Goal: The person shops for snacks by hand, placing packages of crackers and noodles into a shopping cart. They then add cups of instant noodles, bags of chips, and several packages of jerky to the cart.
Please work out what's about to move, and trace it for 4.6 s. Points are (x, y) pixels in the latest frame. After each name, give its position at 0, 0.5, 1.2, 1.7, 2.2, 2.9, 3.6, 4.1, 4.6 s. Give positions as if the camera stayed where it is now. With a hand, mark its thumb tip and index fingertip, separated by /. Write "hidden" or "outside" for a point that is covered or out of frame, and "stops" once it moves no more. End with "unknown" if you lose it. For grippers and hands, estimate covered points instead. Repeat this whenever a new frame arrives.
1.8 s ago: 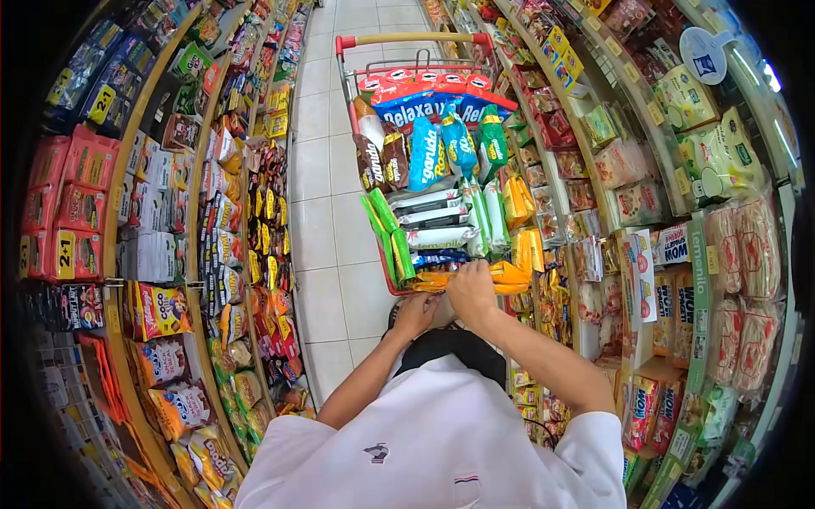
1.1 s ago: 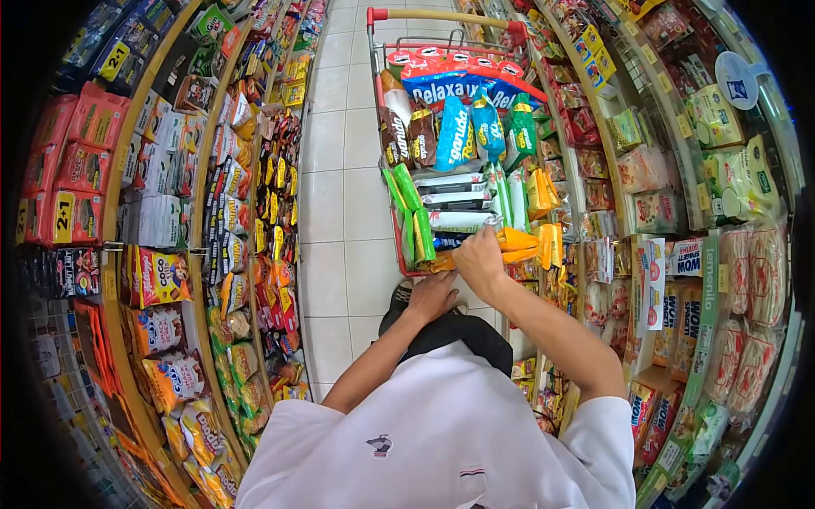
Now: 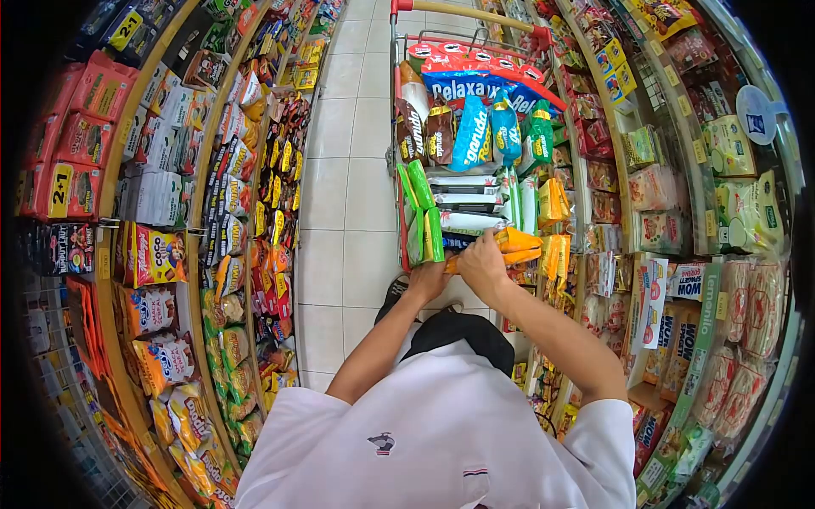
red-trimmed shopping cart: (472, 155) (472, 155) (467, 159) (470, 160) (471, 159) (459, 165) (464, 164) (469, 155) (475, 158)
bunch of orange snack packets: (509, 248) (502, 247) (502, 247) (502, 247) (502, 247) (502, 247) (502, 247) (506, 252) (477, 256)
left hand: (451, 273)/(450, 256) (443, 281)/(443, 261) (433, 281)/(431, 268) (436, 283)/(432, 272) (431, 271)/(425, 271) (427, 274)/(424, 273) (428, 272)/(425, 269) (429, 273)/(425, 269) (448, 285)/(440, 269)
right hand: (470, 263)/(476, 259) (458, 269)/(460, 266) (451, 267)/(453, 266) (447, 268)/(450, 268) (441, 263)/(442, 263) (444, 264)/(441, 257) (444, 266)/(442, 263) (483, 257)/(484, 253) (478, 277)/(494, 236)

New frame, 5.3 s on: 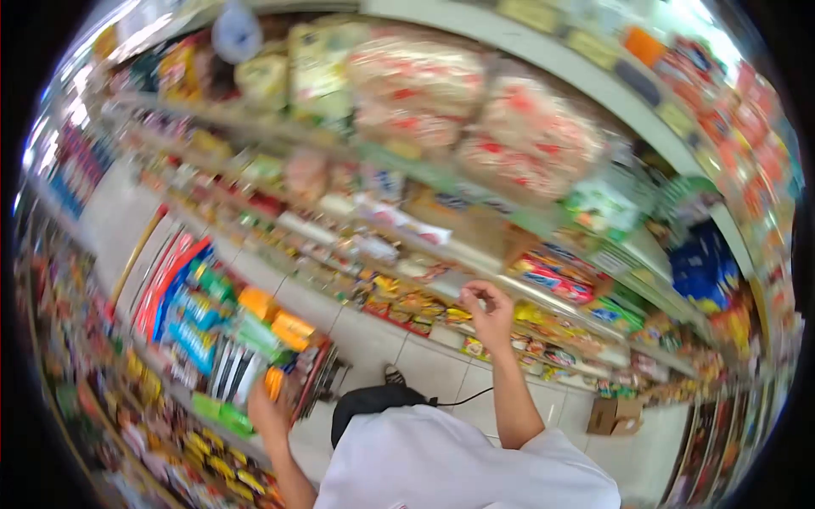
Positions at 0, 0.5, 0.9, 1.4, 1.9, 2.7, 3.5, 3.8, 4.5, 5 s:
red-trimmed shopping cart: (223, 333) (238, 339) (235, 330) (228, 352) (222, 362) (210, 360) (185, 370) (184, 368) (190, 363) (201, 351)
bunch of orange snack packets: (273, 383) (280, 390) (278, 389) (267, 385) (276, 406) (269, 407) (240, 421) (240, 422) (246, 415) (257, 404)
white and green noodle packet: hidden hidden hidden hidden (707, 272) (230, 374) (246, 395) (246, 398) (268, 395) (260, 397)
left hand: (286, 394)/(265, 375) (340, 408)/(324, 402) (329, 397)/(303, 390) (336, 407)/(302, 407) (316, 407)/(297, 410) (290, 401)/(267, 396) (287, 411)/(263, 400) (285, 411)/(266, 402) (284, 414)/(262, 399) (277, 400)/(265, 399)
right hand: (462, 293)/(463, 289) (667, 274)/(666, 270) (667, 225)/(675, 207) (677, 234)/(684, 223) (702, 290)/(716, 280) (242, 375)/(227, 363) (247, 385)/(234, 387) (248, 390)/(236, 391) (267, 380)/(261, 378) (260, 380)/(257, 376)

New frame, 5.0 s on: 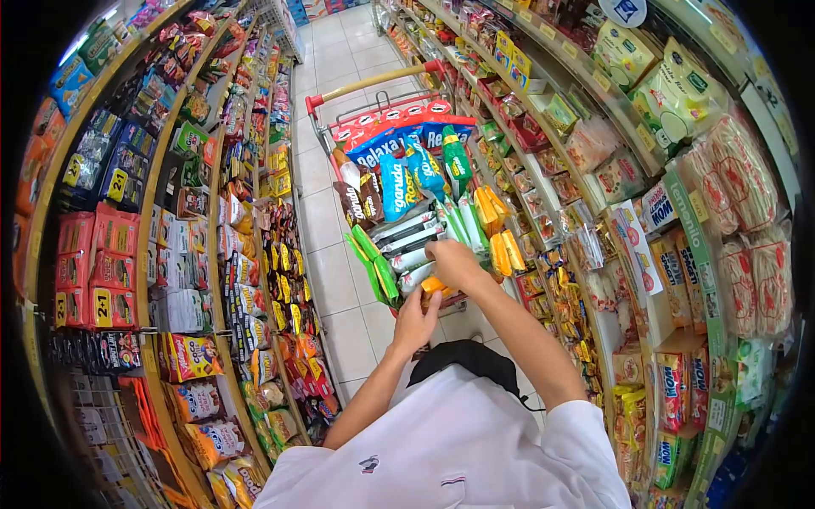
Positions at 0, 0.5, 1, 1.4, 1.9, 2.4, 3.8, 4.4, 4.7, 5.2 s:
red-trimmed shopping cart: (410, 200) (423, 204) (412, 199) (419, 207) (426, 205) (410, 201) (404, 200) stops
bunch of orange snack packets: (436, 285) (437, 281) (414, 273) (430, 282) (445, 283) (443, 286) (442, 298) (440, 306) (446, 293) (446, 301)
black and white noodle packet: hidden hidden hidden hidden hidden (486, 282) (420, 285) (414, 291) stops
left hand: (438, 293)/(423, 282) (424, 284)/(418, 279) (401, 267)/(398, 262) (414, 275)/(409, 272) (434, 289)/(432, 298) (455, 305)/(437, 286) (458, 317)/(445, 294) (452, 316)/(440, 295) (439, 309)/(428, 299) (411, 302)/(419, 310)
right hand: (437, 265)/(435, 260) (607, 338)/(608, 328) unknown

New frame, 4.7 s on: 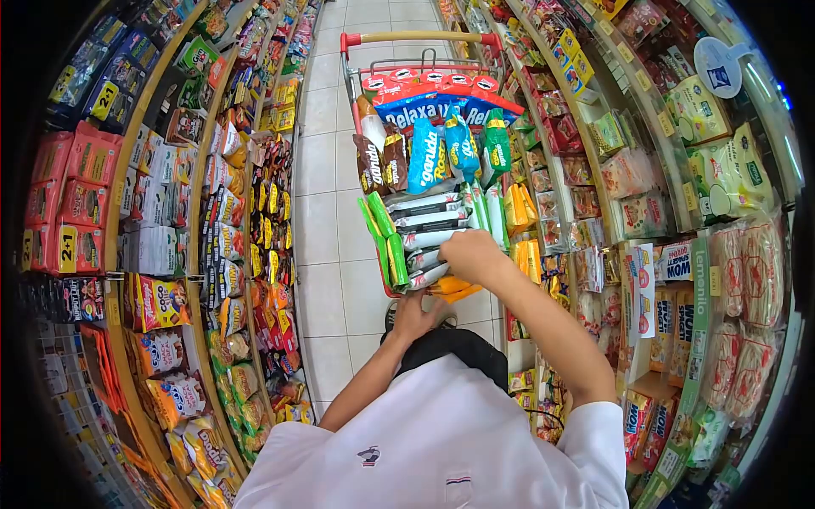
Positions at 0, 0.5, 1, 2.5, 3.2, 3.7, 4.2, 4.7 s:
red-trimmed shopping cart: (434, 176) (432, 174) (442, 175) (440, 178) (453, 187) (446, 193) (448, 229) (470, 315)
bunch of orange snack packets: (455, 288) (452, 295) (467, 288) (437, 278) (477, 508) stops
black and white noodle packet: (429, 276) (423, 279) (413, 292) stops
left hand: (440, 299)/(430, 285) (411, 285)/(415, 293) (458, 327)/(453, 322) (417, 290)/(428, 283) (382, 367)/(379, 368) (340, 398)/(344, 400) (345, 395)/(343, 394) (358, 442)/(356, 440)
right hand: (455, 262)/(449, 258) (445, 265)/(444, 266) (486, 282)/(482, 264) (467, 297)/(461, 272) (456, 314)/(468, 286) (447, 315)/(459, 284) (448, 341)/(464, 313) (461, 399)/(469, 380)

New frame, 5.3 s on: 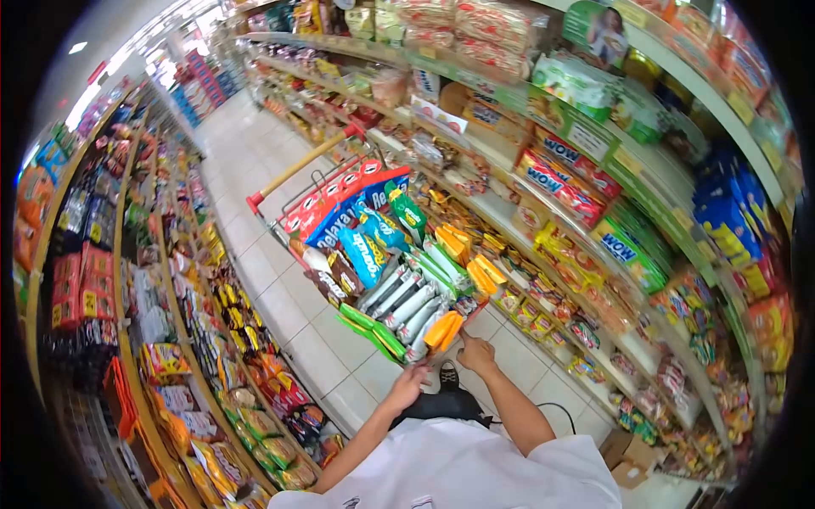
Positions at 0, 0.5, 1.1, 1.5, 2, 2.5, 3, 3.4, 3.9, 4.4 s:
red-trimmed shopping cart: (376, 261) (425, 293) (438, 305) (436, 301) (433, 295) (448, 324) (495, 377) (552, 415) (601, 442) (626, 451)
left hand: (424, 369)/(427, 364) (452, 443)/(458, 440) (342, 322)/(332, 309) (324, 273)/(309, 258) (299, 221)/(290, 226) (292, 262)/(287, 263) (337, 322)/(331, 322) (420, 356)/(405, 352) (518, 400)/(503, 403) (558, 421)/(544, 425)
right hand: (461, 354)/(459, 332) (497, 379)/(508, 367) (504, 383)/(505, 377) (503, 383)/(504, 375) (498, 386)/(501, 379) (518, 396)/(518, 392) (557, 431)/(564, 424) (568, 481)/(570, 474) (591, 503)/(590, 498) outside/(606, 506)

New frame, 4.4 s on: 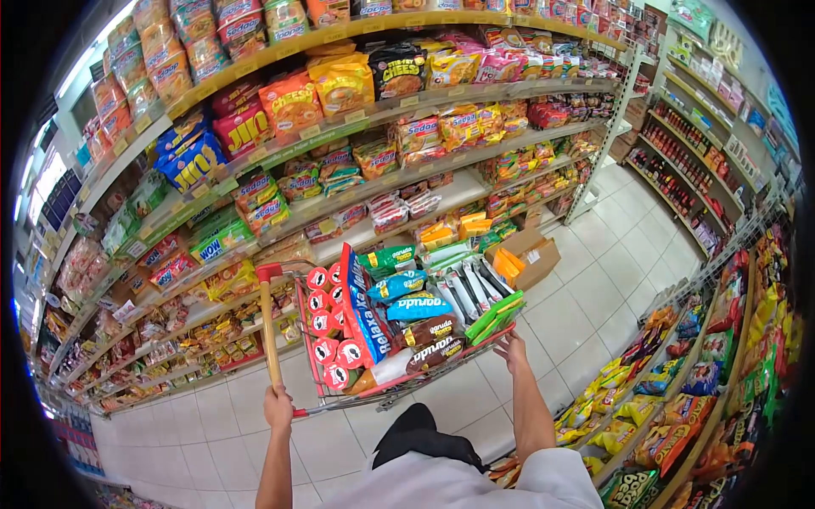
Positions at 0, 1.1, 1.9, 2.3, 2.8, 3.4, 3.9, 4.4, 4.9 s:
red-trimmed shopping cart: (401, 308) (457, 278) (476, 262) (474, 258) (470, 258) (468, 254) (466, 249) (469, 246) (458, 247)
left hand: (277, 382)/(284, 391) (339, 351)/(341, 364) (367, 339)/(361, 351) (360, 330)/(357, 346) (354, 307)/(346, 321) (359, 299)/(359, 314) (358, 303)/(360, 315) (357, 307)/(348, 313) (354, 311)/(346, 313)
right hand: (507, 334)/(506, 326) (549, 296)/(547, 294) (561, 284)/(560, 283) (559, 285)/(559, 284) (560, 285)/(559, 283) (552, 273)/(553, 271) (576, 259)/(575, 259) (585, 30)/(588, 26) outside

